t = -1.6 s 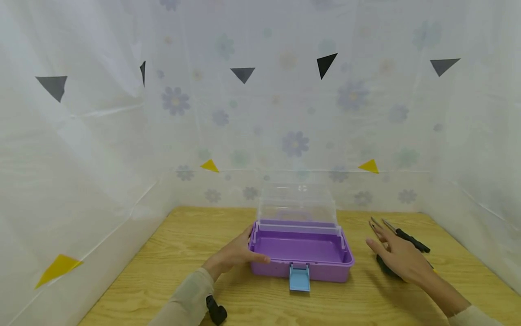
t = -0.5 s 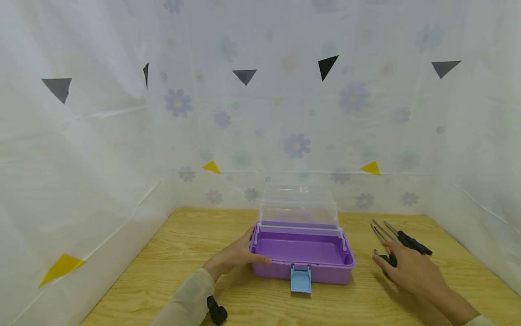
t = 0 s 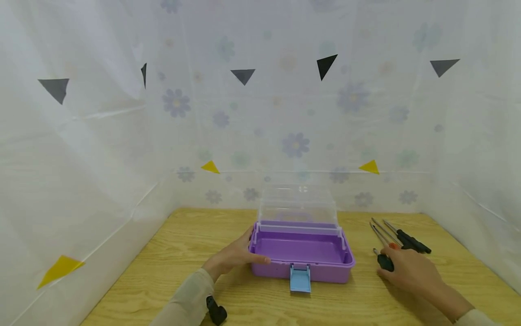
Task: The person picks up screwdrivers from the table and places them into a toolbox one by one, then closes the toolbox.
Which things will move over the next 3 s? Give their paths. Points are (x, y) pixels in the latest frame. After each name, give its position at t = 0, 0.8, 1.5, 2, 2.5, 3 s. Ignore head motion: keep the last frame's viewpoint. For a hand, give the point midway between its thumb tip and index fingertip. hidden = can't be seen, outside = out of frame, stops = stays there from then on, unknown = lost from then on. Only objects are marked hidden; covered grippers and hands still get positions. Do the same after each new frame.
stubby dark green screwdriver: (384, 262) (388, 252) (386, 246) (383, 242) (375, 237) (358, 235)
right hand: (379, 264) (385, 254) (388, 248) (385, 244) (377, 238) (361, 234)

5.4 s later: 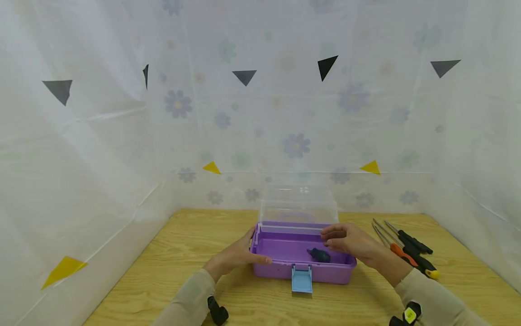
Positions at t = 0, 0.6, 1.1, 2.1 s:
right hand: (326, 237) (324, 237) (325, 235) (339, 231)

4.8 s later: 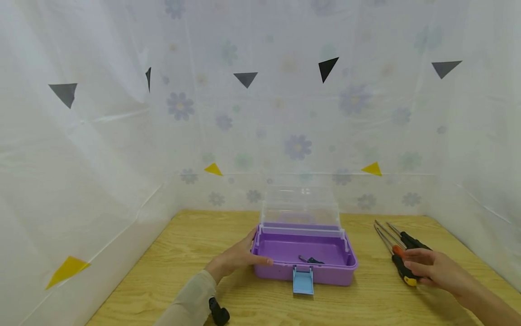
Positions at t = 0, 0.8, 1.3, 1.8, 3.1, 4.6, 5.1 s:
long black screwdriver with yellow end cap: (396, 259) (397, 259) (395, 259) (398, 255) (412, 246) (392, 233) (370, 234)
right hand: (407, 257) (397, 266) (399, 268) (408, 262) (435, 247) (419, 238) (397, 235)

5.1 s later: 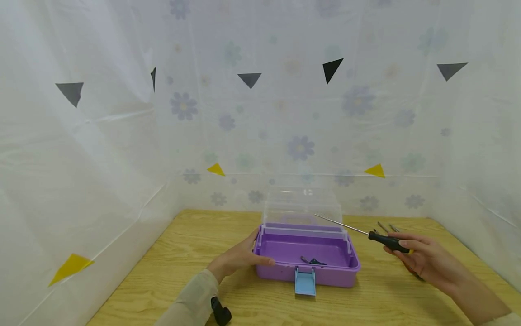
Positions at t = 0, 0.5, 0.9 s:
long black screwdriver with yellow end cap: (374, 235) (360, 238) hidden
right hand: (400, 238) (386, 239) unknown

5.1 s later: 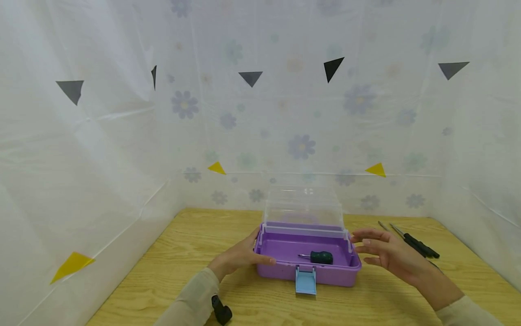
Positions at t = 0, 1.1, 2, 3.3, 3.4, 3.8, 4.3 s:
right hand: (362, 237) (380, 238) (396, 240) (416, 243) (416, 243) (420, 244) (424, 247)

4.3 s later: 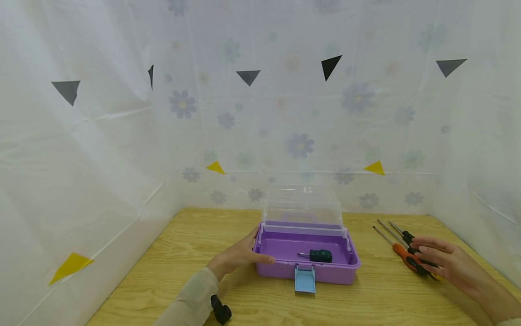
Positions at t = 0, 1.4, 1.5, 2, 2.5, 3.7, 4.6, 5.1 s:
orange and black screwdriver: (398, 249) (399, 249) (398, 248) (399, 248) (398, 248) (402, 240) (402, 237) (398, 234)
right hand: (423, 244) (406, 256) (404, 256) (407, 258) (408, 257) (420, 246) (428, 242) (425, 240)

